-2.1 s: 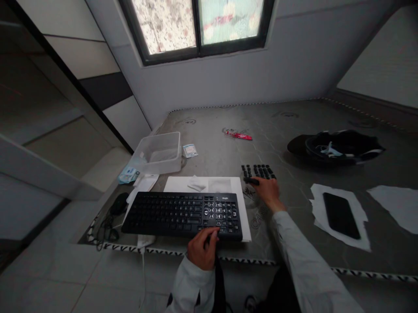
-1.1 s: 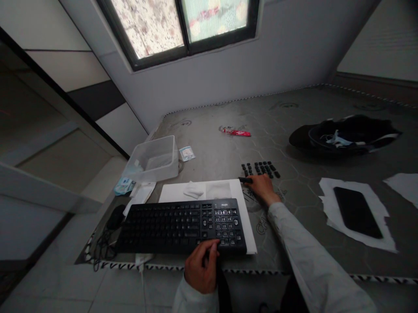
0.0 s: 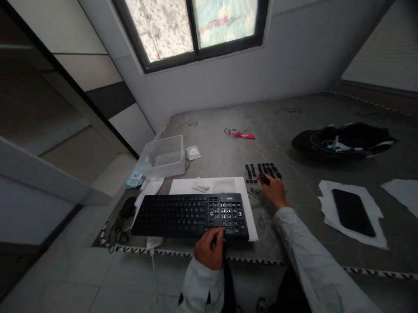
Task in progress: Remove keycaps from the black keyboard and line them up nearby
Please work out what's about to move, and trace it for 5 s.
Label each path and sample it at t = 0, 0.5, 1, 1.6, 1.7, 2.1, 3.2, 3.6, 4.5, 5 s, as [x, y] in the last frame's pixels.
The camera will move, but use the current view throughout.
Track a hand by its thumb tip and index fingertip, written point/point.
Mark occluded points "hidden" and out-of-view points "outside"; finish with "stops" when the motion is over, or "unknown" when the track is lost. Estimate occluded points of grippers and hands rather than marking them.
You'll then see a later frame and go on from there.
black keycap prying tool: [264, 179] [281, 213] [267, 233] [260, 232] [261, 233] [263, 234] [289, 235] [315, 249] [232, 192] [228, 191]
left hand: [220, 232]/[224, 230] [218, 236]/[223, 233] [216, 241]/[222, 239] [183, 241]/[182, 234] [178, 239]/[175, 235] [167, 235]/[160, 234] [175, 250]/[174, 247] [213, 257]/[214, 248] [224, 211]/[219, 200] [226, 210]/[220, 199]
right hand: [259, 177]/[259, 178] [270, 210]/[272, 213] [265, 237]/[260, 225] [262, 239]/[256, 224] [260, 237]/[255, 227] [257, 237]/[256, 228] [285, 240]/[287, 237] [301, 244]/[296, 240] [234, 175]/[233, 188] [227, 175]/[227, 186]

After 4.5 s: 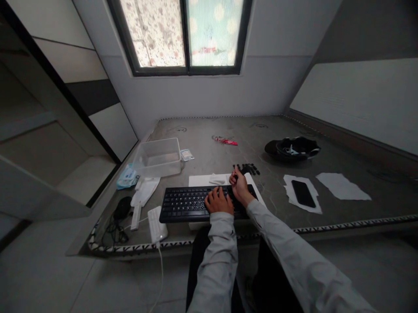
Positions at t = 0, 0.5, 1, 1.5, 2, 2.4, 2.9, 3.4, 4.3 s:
black keycap prying tool: [235, 177] [231, 179] [238, 175] [236, 183] [267, 192] [247, 197] [249, 198] stops
left hand: [226, 196]/[222, 188] [228, 196]/[222, 187] [224, 194]/[223, 188] [223, 193]/[224, 188] [224, 193]/[225, 191] [234, 197]/[232, 189] [235, 194]/[234, 189] [236, 195]/[238, 189] [234, 194]/[235, 186]
right hand: [238, 164]/[235, 175] [231, 165]/[230, 175] [230, 170]/[231, 181] [226, 178]/[229, 188] [252, 186]/[253, 197] [242, 192]/[245, 199] [243, 193]/[241, 191] stops

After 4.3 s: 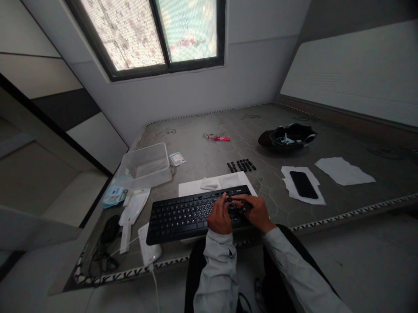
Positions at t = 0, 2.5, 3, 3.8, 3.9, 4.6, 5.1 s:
black keycap prying tool: [242, 208] [224, 161] [224, 161] [224, 162] [224, 162] [230, 149] [227, 173]
small black keycap: [227, 200] hidden hidden hidden hidden [223, 165] [223, 165]
left hand: [226, 203]/[226, 194] [226, 204]/[232, 200] [225, 205]/[233, 200] [226, 205]/[233, 201] [226, 205]/[233, 201] [228, 208]/[233, 201] [212, 209]/[212, 202]
right hand: [234, 203]/[232, 200] [225, 165]/[225, 163] [225, 166]/[225, 162] [225, 163]/[225, 163] [225, 163]/[225, 163] [227, 151]/[230, 154] [224, 163]/[228, 175]

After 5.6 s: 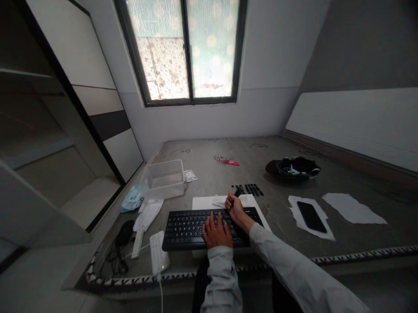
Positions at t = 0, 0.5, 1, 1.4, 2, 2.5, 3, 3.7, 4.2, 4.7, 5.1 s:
black keycap prying tool: [236, 193] [231, 198] [242, 204] [254, 210] [259, 226] [250, 227] stops
left hand: [222, 223]/[219, 214] [222, 222]/[221, 213] [220, 217]/[221, 213] [224, 217]/[223, 217] [230, 218]/[228, 210] [230, 218]/[232, 211] [234, 218]/[234, 215] [235, 216]/[233, 209] stops
right hand: [229, 188]/[232, 200] [222, 195]/[226, 205] unknown

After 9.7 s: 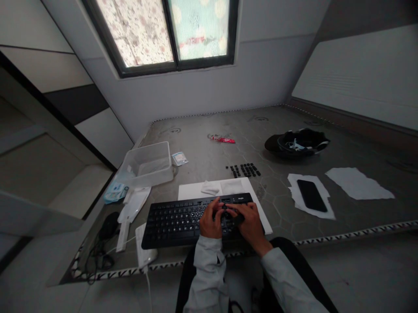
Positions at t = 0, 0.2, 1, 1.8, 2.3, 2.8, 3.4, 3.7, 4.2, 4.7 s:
black keycap prying tool: [237, 218] [237, 218] [237, 218] [232, 215] [226, 166] [222, 166] stops
left hand: [219, 209]/[218, 199] [219, 209]/[218, 199] [219, 209]/[218, 198] [218, 210]/[220, 199] [219, 208]/[224, 204] stops
right hand: [229, 211]/[225, 206] [229, 211]/[225, 207] [229, 211]/[226, 206] [233, 209]/[225, 206] [228, 168]/[226, 166] stops

